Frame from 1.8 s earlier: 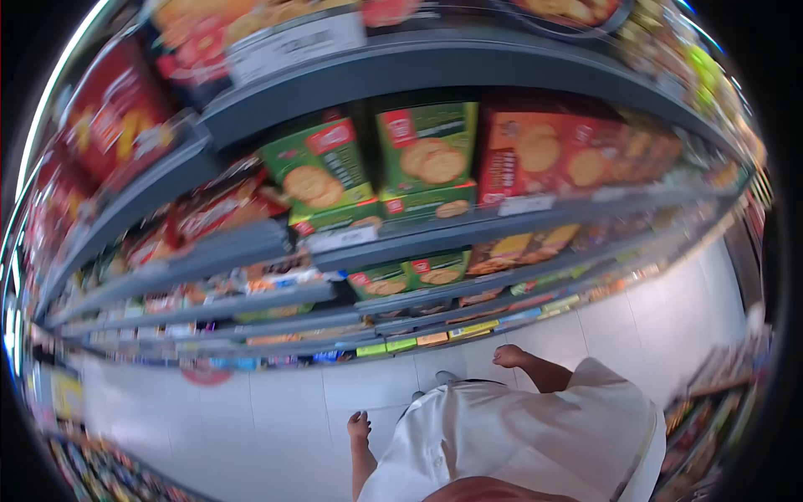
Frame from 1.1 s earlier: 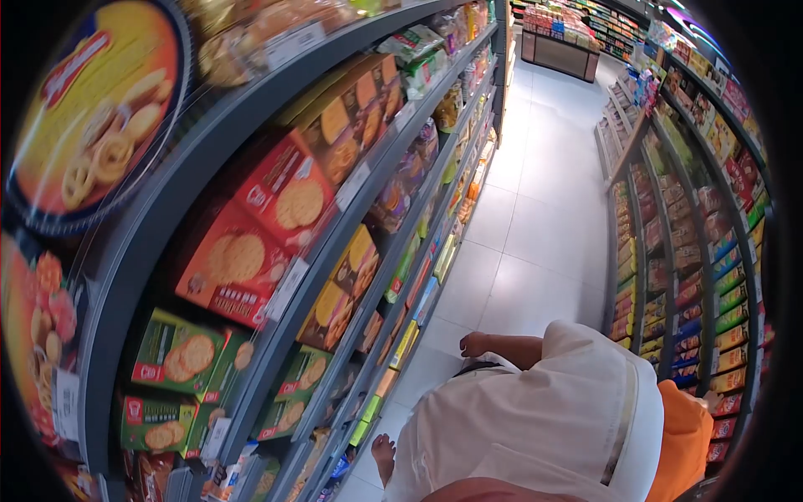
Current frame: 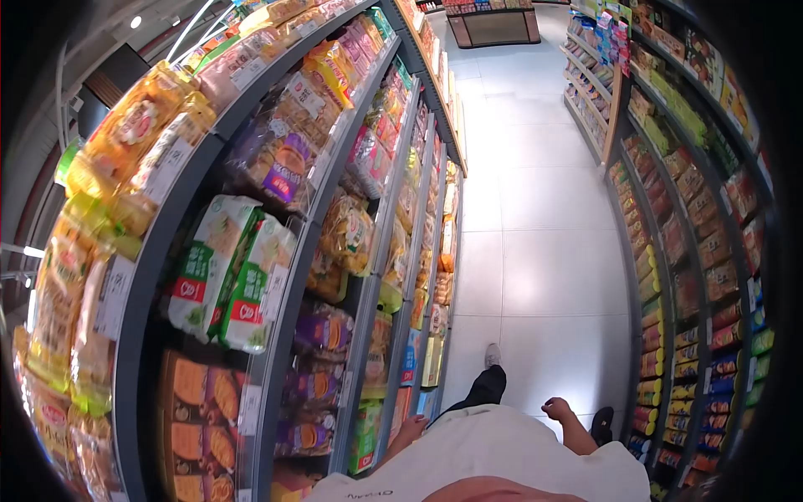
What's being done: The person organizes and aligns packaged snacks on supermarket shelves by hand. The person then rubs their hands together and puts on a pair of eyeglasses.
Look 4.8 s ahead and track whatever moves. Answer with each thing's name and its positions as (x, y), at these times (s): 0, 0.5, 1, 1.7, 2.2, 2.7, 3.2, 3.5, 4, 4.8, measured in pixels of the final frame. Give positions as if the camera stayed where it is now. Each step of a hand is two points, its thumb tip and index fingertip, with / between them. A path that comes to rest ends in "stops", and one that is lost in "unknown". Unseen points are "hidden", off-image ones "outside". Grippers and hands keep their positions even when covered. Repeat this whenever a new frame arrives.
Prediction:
left hand: (430, 419)/(423, 415) (442, 308)/(439, 308) (447, 303)/(441, 307) (469, 231)/(461, 238) (457, 214)/(450, 224) (498, 230)/(494, 244) (491, 225)/(487, 239) (491, 228)/(488, 242) (500, 231)/(497, 246) (501, 233)/(497, 246)
right hand: (541, 408)/(545, 406) (555, 291)/(557, 290) (577, 285)/(580, 291) (565, 216)/(566, 219) (534, 180)/(534, 183) (513, 160)/(514, 162) (502, 165)/(502, 168) stops

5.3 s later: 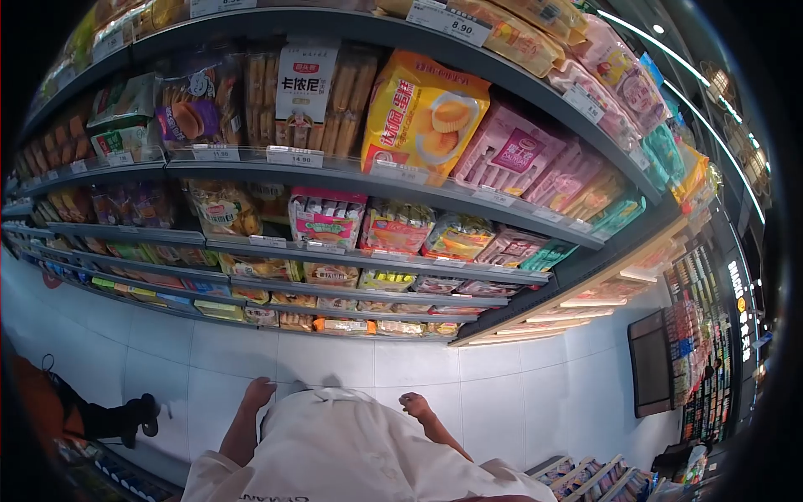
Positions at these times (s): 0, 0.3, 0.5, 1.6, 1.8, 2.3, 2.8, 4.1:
left hand: (275, 386)/(268, 380) (276, 384)/(269, 378) (277, 381)/(270, 376) (275, 386)/(268, 384) (274, 383)/(268, 380) (272, 385)/(266, 377) (398, 350)/(403, 338) (449, 365)/(482, 343)
right hand: (398, 399)/(400, 396) (402, 379)/(404, 377) (410, 339)/(413, 332) (380, 237)/(391, 206) (366, 335)/(367, 316) (404, 426)/(409, 423) (400, 358)/(413, 338) (517, 332)/(488, 301)

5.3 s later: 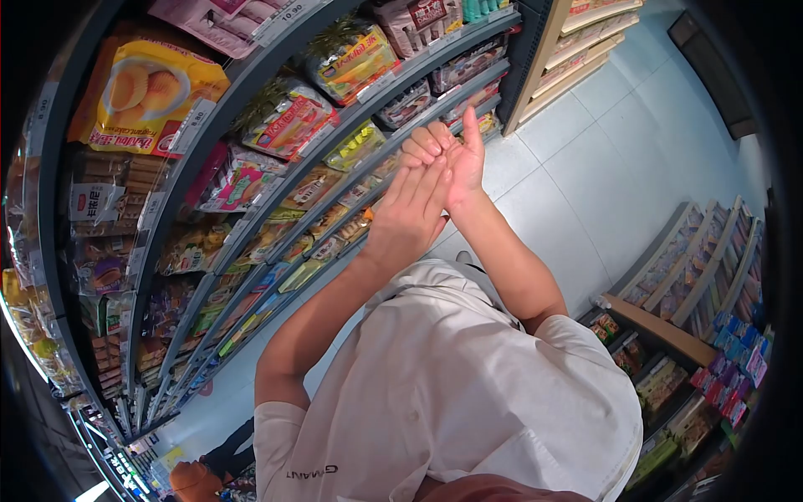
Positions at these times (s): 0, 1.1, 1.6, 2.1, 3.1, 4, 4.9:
left hand: (444, 221)/(446, 172) (433, 241)/(426, 213) (430, 267)/(424, 245) (425, 291)/(433, 263) (357, 335)/(352, 328) (335, 317)/(332, 312) (365, 343)/(362, 341)
right hand: (474, 108)/(453, 150) (398, 182)/(386, 194) (373, 254)/(373, 253) (377, 243)/(383, 262) (419, 249)/(429, 246) (137, 338)/(122, 338) outside

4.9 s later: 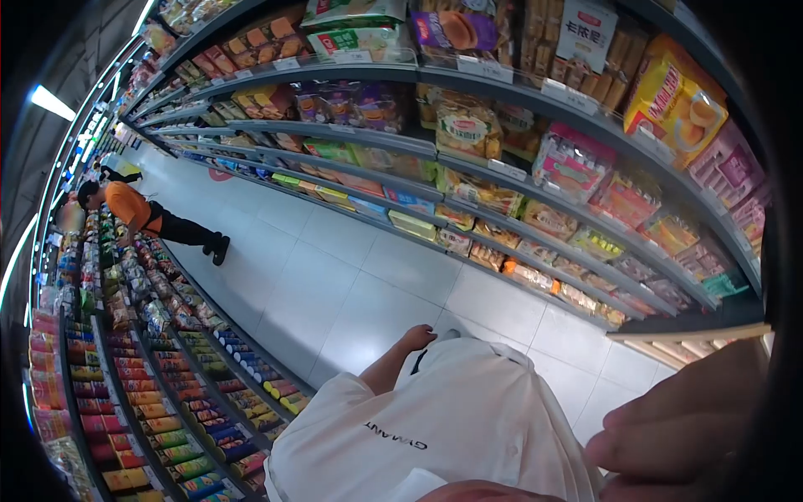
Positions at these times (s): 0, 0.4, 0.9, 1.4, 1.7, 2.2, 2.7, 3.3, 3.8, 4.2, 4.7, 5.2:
thin-framed eyeglasses: hidden hidden hidden hidden (648, 296) (471, 270) (439, 318) (444, 316) stops
left hand: (437, 338)/(430, 332) (439, 330)/(432, 324) (467, 272)/(468, 263) outside (577, 267)/(578, 245) (461, 262)/(460, 261) (432, 305)/(425, 307) (436, 303)/(430, 305) stops
right hand: (609, 454)/(643, 440) (615, 466)/(650, 456) unknown

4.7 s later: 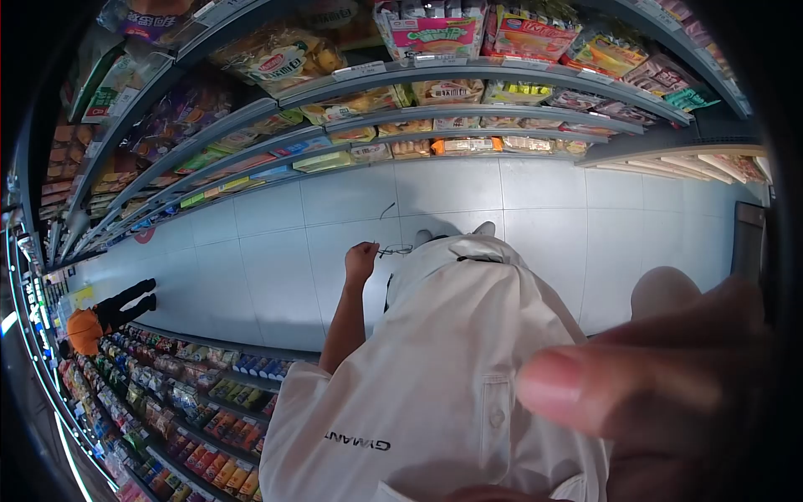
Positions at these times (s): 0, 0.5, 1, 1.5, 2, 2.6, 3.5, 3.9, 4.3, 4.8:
thin-framed eyeglasses: (394, 251) (394, 252) (387, 250) (387, 252) (389, 253) (393, 254) (396, 239) (378, 172) (473, 159) (510, 177)
left hand: (378, 244)/(375, 247) (376, 245)/(374, 249) (379, 243)/(376, 246) (377, 244)/(375, 249) (378, 246)/(376, 252) (376, 249)/(374, 253) (375, 233)/(373, 237) (350, 182)/(350, 179) (383, 164)/(386, 159) (420, 175)/(425, 162)
right hand: (581, 480)/(570, 482) outside (499, 401)/(504, 403) (477, 414)/(473, 419) (480, 422)/(462, 431) (537, 464)/(502, 475) (568, 418)/(503, 440) (603, 159)/(591, 126) (538, 182)/(544, 133) (582, 175)/(592, 164)

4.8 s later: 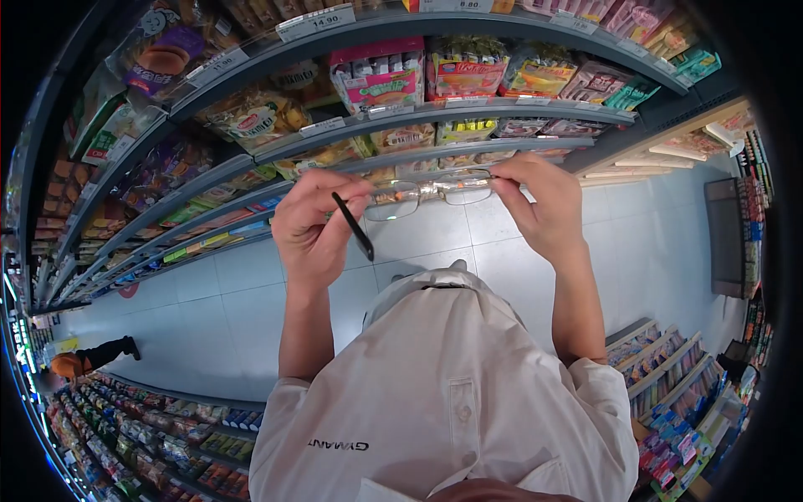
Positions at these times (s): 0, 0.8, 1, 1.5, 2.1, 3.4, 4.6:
thin-framed eyeglasses: (429, 192) (562, 386) hidden hidden hidden hidden hidden
left hand: (360, 200)/(362, 190) (326, 484)/(337, 444) outside outside (542, 451)/(582, 460) (441, 247)/(447, 226) (479, 259)/(467, 251)
right hand: (494, 180)/(498, 168) (691, 419)/(710, 384) (699, 453)/(707, 440) (708, 392)/(728, 373) (501, 216)/(502, 211) (499, 317)/(503, 312) (552, 330)/(551, 331)

